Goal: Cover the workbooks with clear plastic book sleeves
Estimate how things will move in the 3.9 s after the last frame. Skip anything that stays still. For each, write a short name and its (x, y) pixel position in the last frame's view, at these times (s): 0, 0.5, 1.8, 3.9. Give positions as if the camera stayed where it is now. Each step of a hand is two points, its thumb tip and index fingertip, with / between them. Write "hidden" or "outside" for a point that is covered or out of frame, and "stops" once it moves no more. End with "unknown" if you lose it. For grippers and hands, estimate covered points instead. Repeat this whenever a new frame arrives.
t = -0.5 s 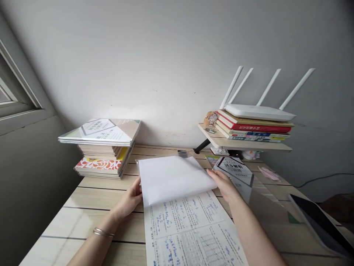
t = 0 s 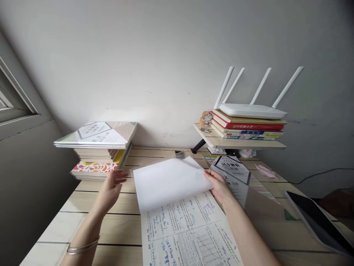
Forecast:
left hand: (125, 184)/(126, 173) (184, 150)/(182, 155) (193, 149)/(192, 151) (196, 165)/(201, 165)

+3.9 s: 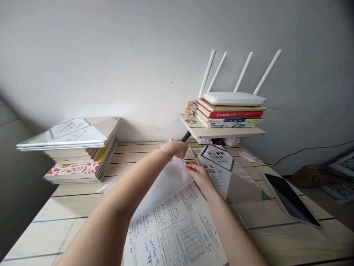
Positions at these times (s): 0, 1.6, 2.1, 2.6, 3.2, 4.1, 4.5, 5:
blue and white math workbook in clear sleeve: (166, 207) (162, 198) (163, 197) (162, 199) (158, 197) (158, 199) (155, 203) (155, 200)
left hand: (181, 158)/(186, 157) (197, 166)/(195, 165) (197, 165)/(196, 163) (195, 166)/(195, 162) (120, 195)/(118, 183) (122, 197)/(119, 175) (121, 198)/(119, 173) (120, 201)/(118, 174)

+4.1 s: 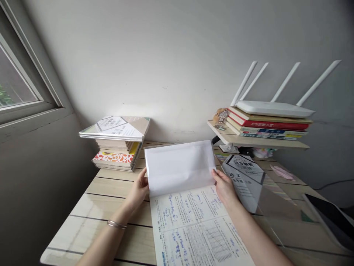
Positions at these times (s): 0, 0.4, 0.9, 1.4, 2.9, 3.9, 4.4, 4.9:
blue and white math workbook in clear sleeve: (185, 194) (184, 197) (185, 194) (185, 193) (187, 197) (195, 190) (182, 185) (180, 188)
left hand: (156, 185)/(150, 166) (155, 186)/(150, 165) (153, 188)/(149, 166) (153, 190)/(150, 166) (149, 179)/(145, 171) (150, 186)/(146, 182) (143, 193)/(137, 182) (131, 212)/(130, 197)
right hand: (211, 171)/(210, 172) (183, 184)/(177, 184) (149, 197)/(149, 196) (150, 193)/(148, 195) (229, 210)/(237, 214) (230, 165)/(222, 164) (182, 193)/(177, 181) (175, 222)/(168, 211)

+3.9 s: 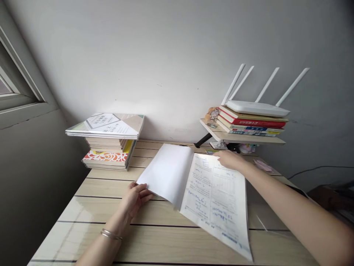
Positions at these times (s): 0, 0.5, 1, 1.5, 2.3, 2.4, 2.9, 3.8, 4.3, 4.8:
blue and white math workbook in clear sleeve: (191, 186) (179, 181) (177, 184) (177, 185) (177, 184) (177, 184) (176, 185) (178, 188) stops
left hand: (146, 185)/(142, 181) (140, 193)/(133, 182) (128, 213)/(126, 197) (166, 245)/(162, 220) (163, 242)/(164, 220) (162, 242)/(164, 221) (163, 241)/(164, 221) (166, 182)/(159, 168) (154, 167)/(146, 156) (151, 163)/(142, 155)
right hand: (221, 160)/(215, 160) (179, 190)/(174, 178) (173, 219)/(166, 209) (174, 221)/(166, 214) (171, 222)/(164, 215) (171, 222)/(162, 215) (172, 224)/(161, 218) (160, 169)/(163, 159) (157, 183)/(163, 169) (159, 190)/(163, 174)

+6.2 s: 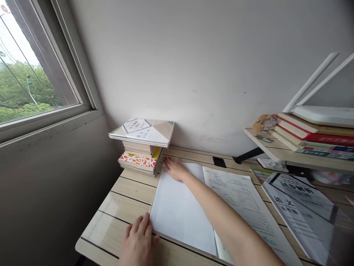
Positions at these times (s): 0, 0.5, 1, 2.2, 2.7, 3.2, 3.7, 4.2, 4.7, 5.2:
blue and white math workbook in clear sleeve: (209, 207) (212, 206) (263, 217) (246, 216) (245, 217) (233, 196) (215, 190) (213, 190) (211, 190) (210, 189)
left hand: (153, 232)/(152, 226) (157, 208)/(153, 208) (299, 262)/(291, 244) (225, 202)/(218, 187) (220, 178)/(215, 173) (216, 165)/(208, 158) (190, 186)/(189, 191) (211, 213)/(215, 201) (204, 213)/(206, 194) (210, 207)/(212, 192)
right hand: (163, 166)/(163, 159) (195, 204)/(188, 193) (315, 221)/(276, 207) (236, 180)/(241, 173) (249, 182)/(253, 176) (257, 172)/(247, 171) (241, 199)/(231, 198) (237, 214)/(226, 199) (243, 228)/(230, 207) (218, 204)/(212, 188)

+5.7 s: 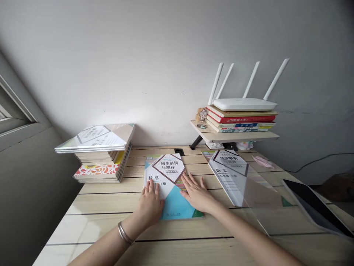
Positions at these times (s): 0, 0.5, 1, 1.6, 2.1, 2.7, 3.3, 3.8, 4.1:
left hand: (161, 196)/(158, 183) (159, 164)/(156, 157) (159, 194)/(159, 183) (161, 214)/(167, 201) (147, 210)/(148, 210) (143, 210)/(144, 212) (141, 206)/(142, 208) (139, 205)/(141, 207) (157, 213)/(161, 204)
right hand: (179, 188)/(179, 177) (163, 161)/(165, 155) (184, 179)/(182, 172) (192, 191)/(186, 189) (167, 213)/(165, 215) (199, 213)/(197, 216) (174, 210)/(174, 212) (195, 209)/(192, 211) (181, 190)/(179, 188)

